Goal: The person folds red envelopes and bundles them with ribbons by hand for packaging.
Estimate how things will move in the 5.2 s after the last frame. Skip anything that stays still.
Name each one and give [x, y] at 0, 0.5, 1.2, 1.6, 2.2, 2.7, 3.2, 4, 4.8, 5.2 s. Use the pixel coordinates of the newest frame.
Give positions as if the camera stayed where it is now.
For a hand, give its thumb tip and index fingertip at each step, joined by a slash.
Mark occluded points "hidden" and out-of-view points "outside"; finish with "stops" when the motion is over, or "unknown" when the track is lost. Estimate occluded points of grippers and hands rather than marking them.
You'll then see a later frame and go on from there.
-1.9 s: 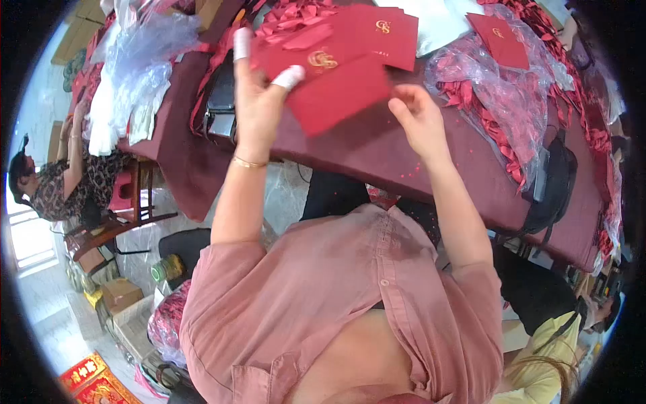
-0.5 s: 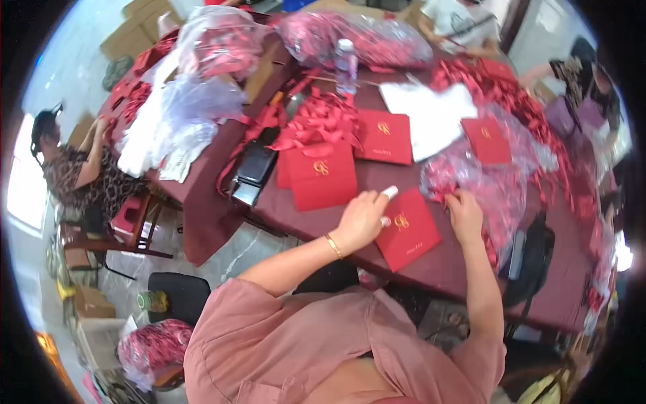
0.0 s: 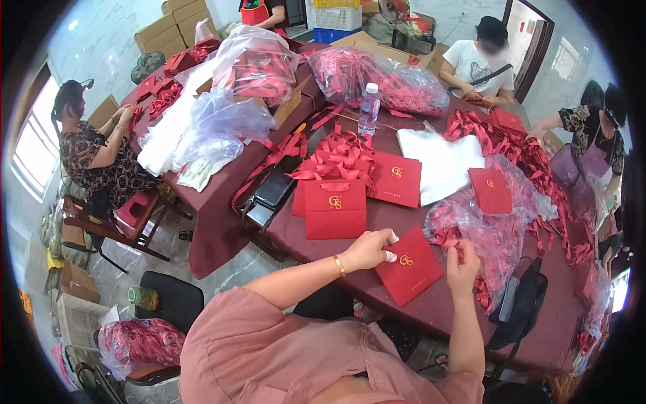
red paper gift bag with gold logo: [408, 266] [410, 271] [410, 268] [409, 272] [410, 275] [409, 269] [407, 275] [409, 279] stops
red satin ribbon: [451, 243] [454, 259] [449, 260] [450, 260] [451, 266] [452, 264] [447, 265] stops
left hand: [395, 257]/[393, 239] [394, 266]/[405, 241] [391, 257]/[403, 232] [390, 261]/[408, 237] [392, 264]/[398, 255] [387, 259]/[398, 233] [385, 264]/[399, 233] [389, 268]/[405, 237] [386, 266]/[400, 237] [389, 270]/[398, 248]
right hand: [451, 249]/[452, 248] [416, 259]/[417, 256] [403, 262]/[408, 266] [402, 266]/[405, 274] [399, 272]/[403, 279] [407, 264]/[409, 268] [396, 271]/[400, 278] [401, 272]/[402, 279] [400, 275]/[401, 283] [398, 277]/[398, 284]

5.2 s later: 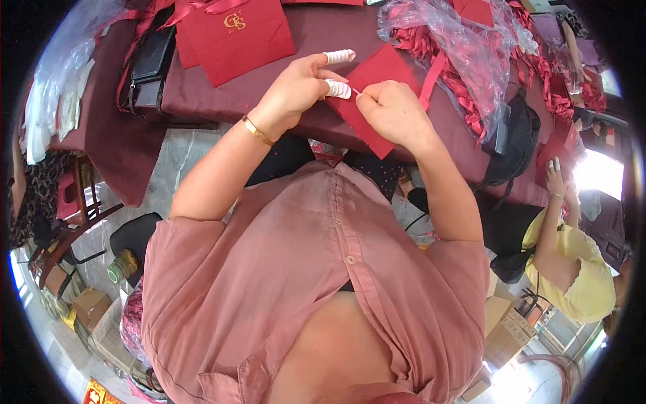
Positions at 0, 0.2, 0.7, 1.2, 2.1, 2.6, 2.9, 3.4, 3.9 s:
red paper gift bag with gold logo: [378, 100] [377, 102] [382, 98] [389, 86] [385, 97] [385, 98] [377, 88] [379, 93] [372, 111]
red satin ribbon: [432, 79] [432, 81] [432, 86] [435, 83] [432, 80] [431, 81] [426, 75] [426, 72] [406, 96]
left hand: [345, 89]/[350, 57] [345, 92]/[352, 61] [345, 96]/[363, 54] [347, 94]/[361, 49] [351, 92]/[354, 34] [349, 97]/[351, 40] [341, 96]/[336, 42] [340, 97]/[350, 45] [345, 100]/[344, 50]
right hand: [363, 98]/[364, 107] [362, 98]/[363, 108] [359, 105]/[366, 112] [362, 94]/[364, 104] [365, 96]/[373, 105] [363, 100]/[371, 108] [355, 97]/[363, 103] [353, 98]/[369, 98] [431, 60]/[429, 69]

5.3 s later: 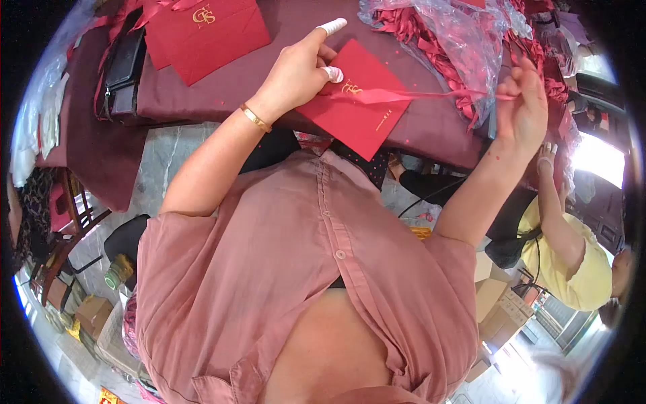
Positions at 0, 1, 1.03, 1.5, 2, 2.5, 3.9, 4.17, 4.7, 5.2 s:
red paper gift bag with gold logo: [356, 99] [359, 103] [360, 103] [359, 84] [366, 104] [394, 98] [377, 98] [427, 93] [357, 95] [353, 93]
red satin ribbon: [409, 96] [376, 120] [376, 119] [387, 98] [395, 117] [421, 115] [395, 110] [339, 50] [328, 25] [320, 23]
red satin ribbon: hidden hidden hidden hidden hidden hidden hidden hidden [406, 29] [402, 46]
left hand: [334, 72]/[341, 25] [347, 77]/[360, 56] [347, 77]/[360, 56] [341, 63]/[334, 18] [333, 70]/[364, 31] [344, 100]/[366, 73] [342, 58]/[350, 31] [298, 15]/outside [326, 79]/[321, 37] [323, 81]/[312, 57]
right hand: [531, 77]/[522, 65] [368, 67]/[375, 65] [369, 67]/[375, 65] [400, 49]/[405, 38] [398, 79]/[400, 73] [428, 75]/[430, 68] [410, 100]/[407, 80] [449, 118]/[458, 101] [408, 36]/[403, 25] [401, 53]/[401, 47]

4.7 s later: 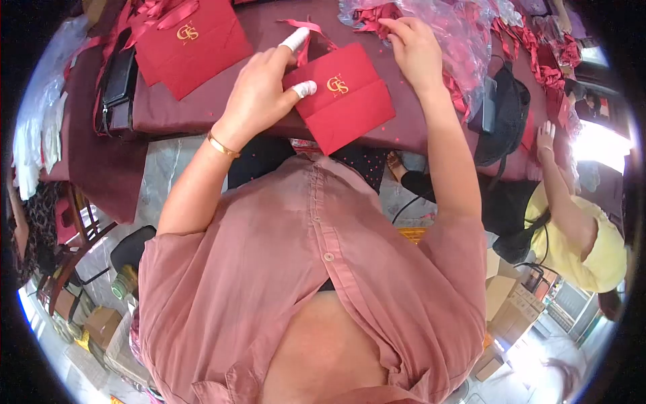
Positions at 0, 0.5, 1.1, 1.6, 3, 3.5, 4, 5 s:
red satin ribbon: [306, 30] [297, 29] [292, 38] [304, 37] [298, 42] [284, 43] [278, 46] [318, 47]
red satin ribbon: [387, 26] [381, 43] [395, 79] [399, 80] [396, 109] [404, 97] [397, 102] [356, 133]
left hand: [308, 83]/[300, 43] [306, 85]/[292, 63] [294, 94]/[302, 38] [295, 89]/[295, 37] [306, 62]/[300, 22] [330, 70]/[328, 29] [328, 73]/[323, 31] [328, 71]/[322, 26]
right hand: [390, 33]/[383, 23] [381, 51]/[381, 45] [313, 86]/[320, 85] [317, 88]/[329, 90] [429, 72]/[439, 78] [447, 61]/[449, 67] [411, 45]/[416, 42] [340, 74]/[342, 65]

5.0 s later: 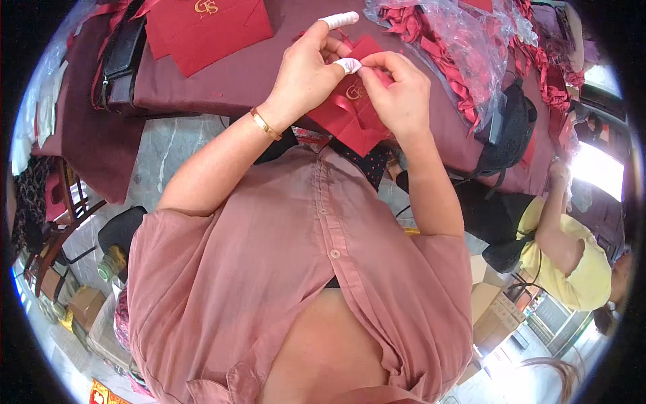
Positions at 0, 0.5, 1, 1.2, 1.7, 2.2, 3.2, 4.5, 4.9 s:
red paper gift bag with gold logo: [357, 99] [357, 105] [359, 111] [357, 113] [358, 109] [362, 83] [395, 93] [383, 94] [394, 97]
red satin ribbon: [343, 39] [349, 43] [324, 39] [324, 39] [324, 30] [331, 22] hidden [356, 40] [355, 32]
red satin ribbon: [371, 131] [381, 134] [385, 135] [382, 137] [380, 138] [398, 102] [426, 103] [403, 103] [373, 82]
left hand: [350, 65]/[350, 19] [353, 72]/[355, 23] [353, 85]/[362, 39] [353, 85]/[362, 51] [355, 79]/[364, 46] [336, 51]/[336, 0] [343, 90]/[347, 76] [342, 57]/[353, 19] [308, 29]/outside
right hand: [363, 70]/[366, 61] [370, 73]/[373, 68] [381, 73]/[383, 73] [377, 76]/[379, 76] [363, 67]/[372, 55] [411, 62]/[410, 54] [437, 69]/[438, 61] [425, 76]/[431, 70] [436, 83]/[441, 75]

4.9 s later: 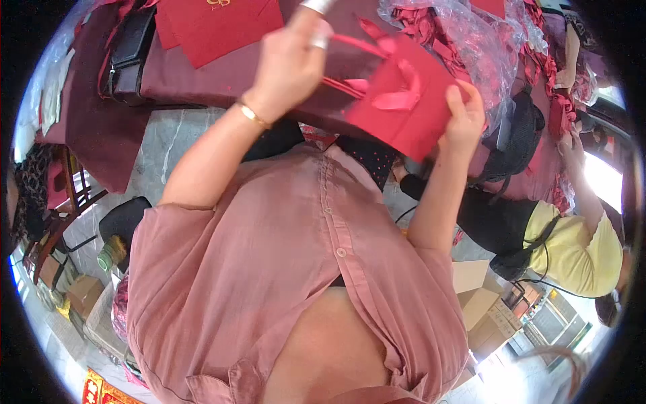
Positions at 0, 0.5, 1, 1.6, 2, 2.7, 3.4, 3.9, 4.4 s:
red paper gift bag with gold logo: [406, 97] outside [238, 5] outside [239, 3] stops
red paper gift bag with gold logo: hidden hidden outside outside [388, 17] [388, 63] [388, 74] [379, 73] [381, 79]
red satin ribbon: [369, 30] outside hidden hidden hidden hidden hidden hidden hidden
red satin ribbon: [389, 81] outside outside stops
red satin ribbon: hidden hidden hidden hidden hidden [442, 51] [468, 51] [428, 64] [424, 65]
right hand: [449, 85]/[453, 78] outside outside outside [408, 54]/[424, 48] [450, 62]/[453, 55] [466, 56]/[480, 55] [380, 66]/[377, 58] [369, 67]/[372, 60]

